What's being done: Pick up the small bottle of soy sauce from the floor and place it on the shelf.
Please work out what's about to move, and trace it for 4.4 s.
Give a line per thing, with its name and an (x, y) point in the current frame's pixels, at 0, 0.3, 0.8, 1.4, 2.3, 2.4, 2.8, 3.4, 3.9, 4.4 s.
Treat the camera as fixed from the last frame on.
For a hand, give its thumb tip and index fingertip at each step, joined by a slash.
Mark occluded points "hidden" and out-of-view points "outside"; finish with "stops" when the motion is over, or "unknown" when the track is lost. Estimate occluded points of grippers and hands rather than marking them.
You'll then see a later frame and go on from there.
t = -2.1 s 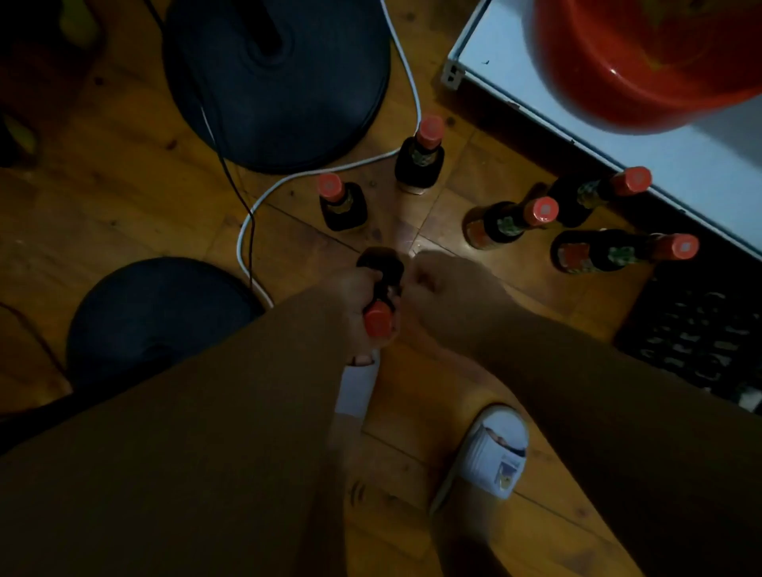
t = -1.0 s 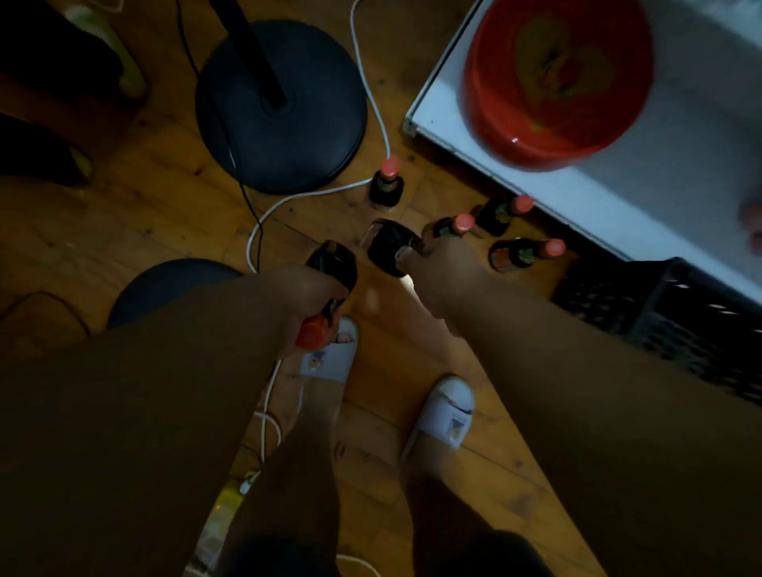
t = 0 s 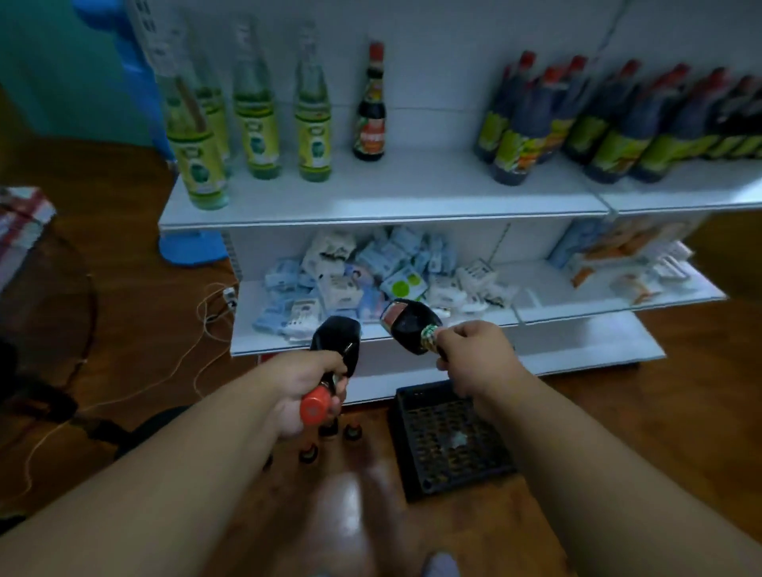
small soy sauce bottle with yellow label: (332, 355) (450, 340) outside outside (760, 157) (750, 156) (733, 158) (729, 151) (723, 149) (700, 151)
small soy sauce bottle with yellow label: (416, 327) (583, 348) outside outside outside outside outside outside outside outside
left hand: (345, 373)/(345, 372) (483, 354)/(476, 358) outside outside outside outside outside/(761, 143) outside outside (747, 159)/(725, 135)
right hand: (438, 329)/(442, 352) (608, 352)/(600, 370) outside outside outside outside outside outside outside outside/(759, 136)

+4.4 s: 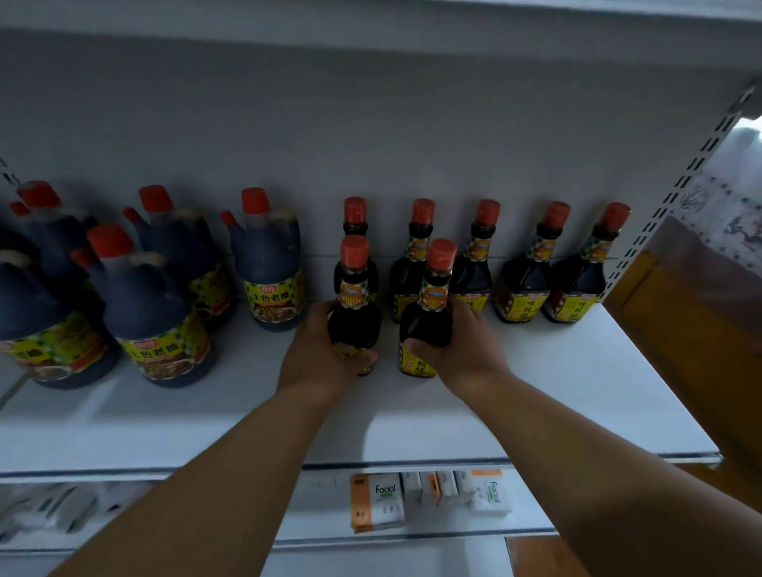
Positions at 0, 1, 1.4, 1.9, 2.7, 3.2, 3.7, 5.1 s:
small soy sauce bottle with yellow label: (427, 319) (424, 305) stops
left hand: (373, 355)/(341, 303) (382, 341)/(337, 305) (381, 340)/(335, 304) (382, 341)/(335, 307) (377, 352)/(312, 313) (333, 488)/(284, 440) unknown
right hand: (406, 341)/(434, 302) (403, 335)/(429, 304) (403, 333)/(428, 304) (402, 332)/(428, 302) (417, 343)/(449, 322) (362, 432)/(376, 387) unknown

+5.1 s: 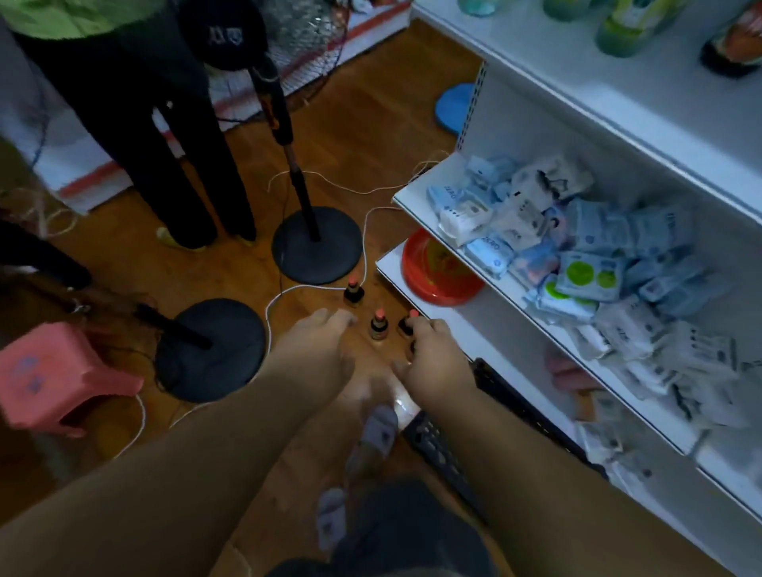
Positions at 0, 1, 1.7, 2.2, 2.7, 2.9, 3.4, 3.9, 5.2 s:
small soy sauce bottle with orange label: (379, 325) (379, 325) (381, 322) (373, 268) (470, 229) (623, 391) hidden outside outside
small soy sauce bottle with orange label: hidden (417, 335) (402, 336) (409, 279) (644, 353) outside hidden outside outside
left hand: (353, 350)/(357, 315) (376, 325)/(385, 306) (382, 321)/(384, 316) (386, 252)/(384, 241) (602, 126)/(566, 128) outside unknown
right hand: (393, 360)/(407, 321) (386, 331)/(393, 323) (402, 335)/(409, 331) (424, 272)/(433, 276) outside unknown

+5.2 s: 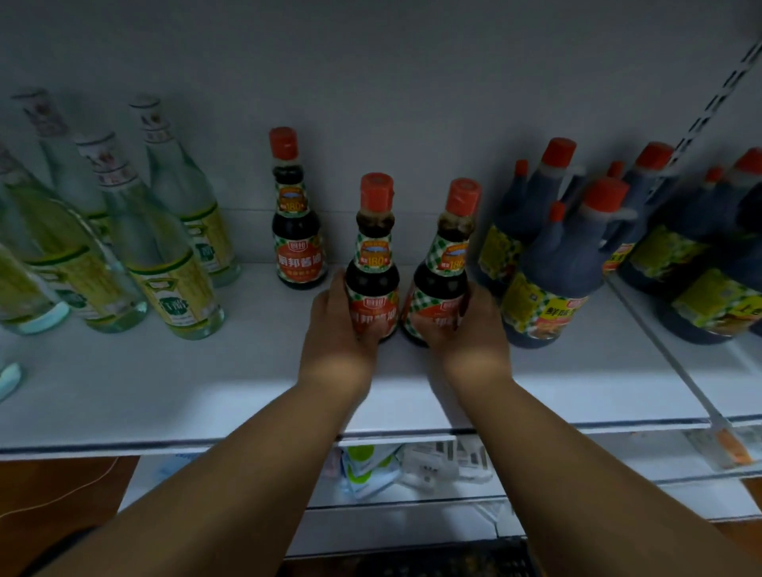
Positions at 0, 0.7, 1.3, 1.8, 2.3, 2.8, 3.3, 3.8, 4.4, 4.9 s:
small soy sauce bottle with orange label: (373, 271) (368, 220) (371, 216) (372, 215) (373, 215) (372, 226) stops
small soy sauce bottle with orange label: (441, 276) (439, 224) (438, 219) (437, 219) (439, 218) (437, 228) stops
left hand: (382, 318)/(345, 264) (388, 276)/(334, 253) (383, 272)/(342, 253) (388, 274)/(344, 258) (388, 273)/(343, 261) (399, 341)/(356, 306) outside/(280, 546) outside outside outside
right hand: (414, 316)/(452, 284) (413, 276)/(451, 259) (411, 273)/(450, 257) (409, 274)/(451, 258) (410, 275)/(451, 259) (422, 329)/(465, 296) (401, 510)/(437, 434) outside outside outside

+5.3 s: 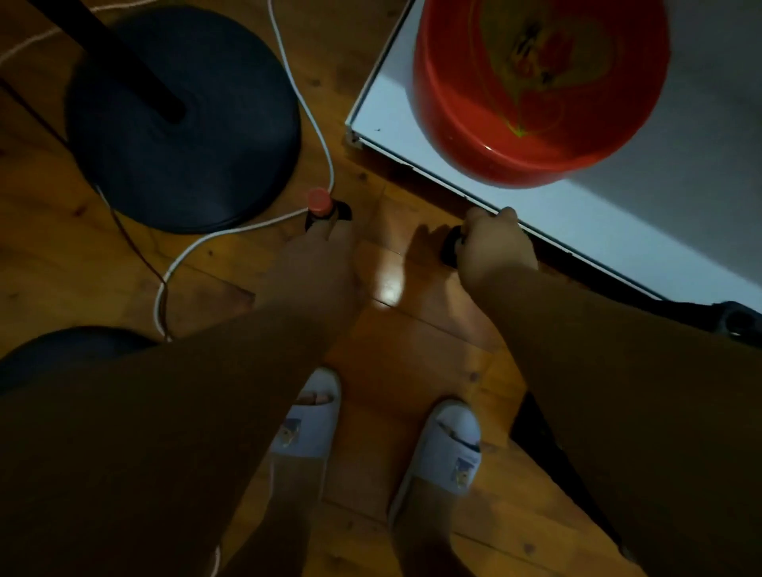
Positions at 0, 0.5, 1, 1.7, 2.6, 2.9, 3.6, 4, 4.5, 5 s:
small soy sauce bottle with yellow label: (327, 213) (332, 213) (236, 8) hidden hidden hidden hidden hidden hidden hidden
small soy sauce bottle with yellow label: (456, 246) (388, 249) (420, 166) hidden hidden hidden hidden hidden hidden hidden
left hand: (356, 271)/(349, 219) (340, 211)/(322, 185) outside unknown
right hand: (475, 243)/(472, 228) (371, 227)/(384, 223) outside unknown

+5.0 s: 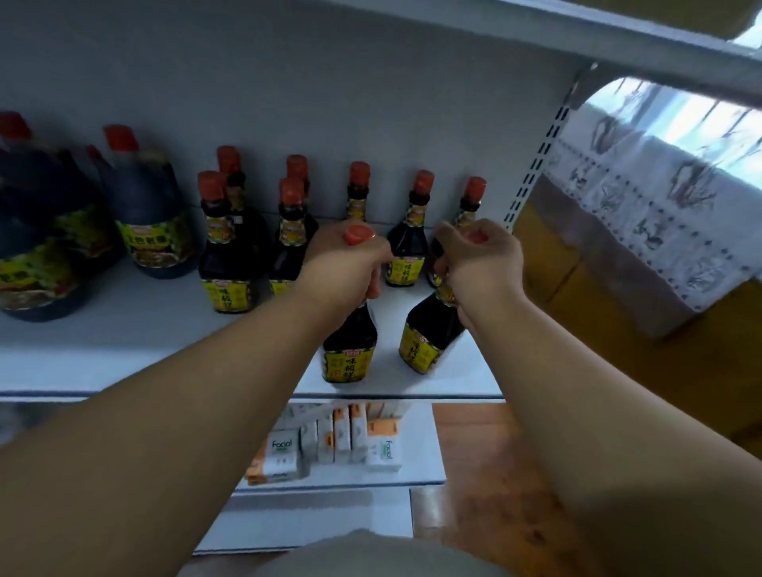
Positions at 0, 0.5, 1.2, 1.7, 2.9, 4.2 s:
small soy sauce bottle with yellow label: (351, 324) (375, 316) (369, 296) (364, 277) (352, 266) (354, 263)
small soy sauce bottle with yellow label: (433, 321) (439, 312) (431, 295) (422, 276) (417, 270) (415, 268)
left hand: (382, 250)/(375, 267) (387, 263)/(392, 265) (373, 300)/(350, 272) (383, 308)/(337, 278) (368, 301)/(318, 281) (368, 300)/(323, 288)
right hand: (436, 217)/(451, 244) (432, 254)/(437, 247) (422, 271)/(432, 267) (395, 302)/(423, 275) (392, 303)/(421, 284) (391, 303)/(421, 290)

